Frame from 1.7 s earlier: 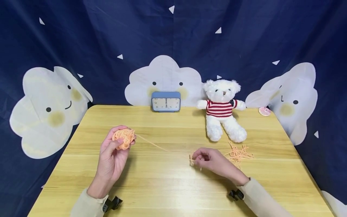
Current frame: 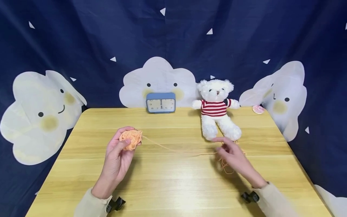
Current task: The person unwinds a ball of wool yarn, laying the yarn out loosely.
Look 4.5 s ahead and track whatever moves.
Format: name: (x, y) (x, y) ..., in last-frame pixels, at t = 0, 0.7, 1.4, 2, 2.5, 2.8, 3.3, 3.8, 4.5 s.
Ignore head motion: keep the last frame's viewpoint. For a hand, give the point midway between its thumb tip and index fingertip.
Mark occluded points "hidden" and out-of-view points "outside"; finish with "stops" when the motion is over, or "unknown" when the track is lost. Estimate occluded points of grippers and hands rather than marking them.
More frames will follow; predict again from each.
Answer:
ball of peach yarn: (131, 139) (136, 142) (140, 145) (135, 148) (136, 149) (136, 143) (142, 143) (149, 143) (158, 146)
left hand: (130, 134) (136, 137) (142, 140) (135, 146) (136, 142) (134, 137) (141, 140) (149, 140) (157, 142)
right hand: (213, 146) (193, 153) (231, 142) (237, 142) (246, 145) (246, 148) (241, 151) (227, 144) (192, 161)

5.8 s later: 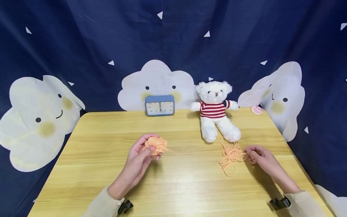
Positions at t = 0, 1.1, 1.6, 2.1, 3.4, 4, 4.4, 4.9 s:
ball of peach yarn: (156, 145) (167, 148) (161, 149) (162, 150) (162, 142) (168, 144) (170, 145) (165, 148)
left hand: (156, 143) (166, 146) (159, 146) (163, 148) (160, 139) (165, 144) (167, 145) (162, 147)
right hand: (246, 151) (195, 160) (228, 149) (246, 144) (239, 145) (191, 156) (192, 165) (232, 143)

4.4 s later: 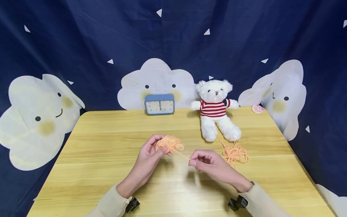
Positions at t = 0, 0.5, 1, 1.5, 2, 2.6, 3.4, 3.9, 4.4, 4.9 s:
ball of peach yarn: (169, 144) (165, 147) (161, 146) (158, 149) (152, 147) (153, 144) (161, 146) (161, 148) (156, 149) (152, 148)
left hand: (166, 144) (162, 147) (158, 146) (157, 144) (152, 142) (154, 142) (163, 145) (163, 147) (158, 146) (154, 144)
right hand: (192, 165) (231, 142) (248, 140) (250, 143) (249, 148) (244, 147) (182, 158) (203, 155) (232, 138) (248, 142)

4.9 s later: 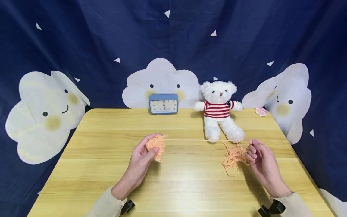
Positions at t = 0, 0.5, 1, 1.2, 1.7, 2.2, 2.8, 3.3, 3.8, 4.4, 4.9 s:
ball of peach yarn: (156, 146) (151, 144) (156, 144) (157, 144) (161, 145) (161, 149) (159, 146) (160, 147) (164, 151) (156, 151) (151, 149)
left hand: (158, 142) (153, 140) (158, 140) (160, 140) (163, 144) (167, 147) (159, 144) (160, 146) (166, 151) (158, 145) (155, 141)
right hand: (252, 143) (255, 148) (248, 150) (248, 145) (205, 145) (184, 161) (204, 158) (224, 148) (227, 142) (233, 139) (248, 137)

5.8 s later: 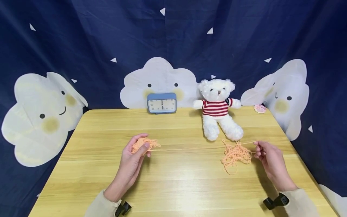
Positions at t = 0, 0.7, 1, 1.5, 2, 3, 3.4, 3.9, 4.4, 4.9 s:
ball of peach yarn: (144, 145) (151, 145) (155, 146) (157, 148) (160, 153) (147, 154) (146, 151) (147, 150) (149, 158) (143, 153)
left hand: (147, 140) (152, 143) (153, 145) (154, 141) (164, 149) (153, 147) (152, 144) (153, 150) (155, 159) (148, 154)
right hand: (256, 143) (238, 143) (204, 150) (174, 160) (197, 155) (245, 134) (258, 134) (264, 133) (269, 133) (272, 134)

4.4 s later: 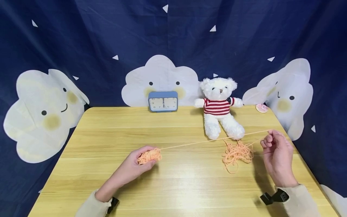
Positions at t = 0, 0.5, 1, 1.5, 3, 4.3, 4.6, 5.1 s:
ball of peach yarn: (150, 156) (144, 151) (142, 145) (141, 141) (152, 140) (149, 147) (145, 148) (143, 146)
left hand: (156, 157) (149, 152) (143, 144) (142, 138) (153, 140) (148, 144) stops
right hand: (271, 133) (274, 134) (260, 136) (249, 144) (172, 158) (211, 144) (213, 143) (230, 135)

